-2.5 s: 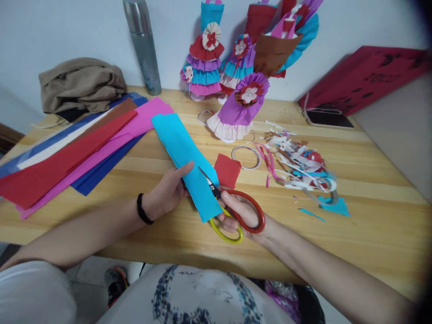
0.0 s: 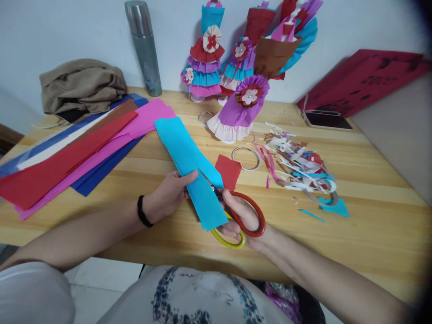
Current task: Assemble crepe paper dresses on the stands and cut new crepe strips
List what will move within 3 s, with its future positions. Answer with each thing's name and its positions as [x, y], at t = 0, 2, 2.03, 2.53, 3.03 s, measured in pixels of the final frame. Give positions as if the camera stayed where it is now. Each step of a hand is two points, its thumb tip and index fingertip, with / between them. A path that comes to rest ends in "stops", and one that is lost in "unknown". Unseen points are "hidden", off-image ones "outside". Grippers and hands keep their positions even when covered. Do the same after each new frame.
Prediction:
scissors with red and yellow handles: [232, 209] [229, 204] [229, 204] [232, 206] [227, 197]
left hand: [205, 171]/[207, 177] [195, 165]/[200, 167] [195, 165]/[201, 167] [195, 165]/[201, 167] [200, 169]/[205, 171]
right hand: [224, 189]/[224, 218] [221, 188]/[218, 215] [222, 187]/[218, 215] [226, 189]/[223, 208] [222, 181]/[222, 200]

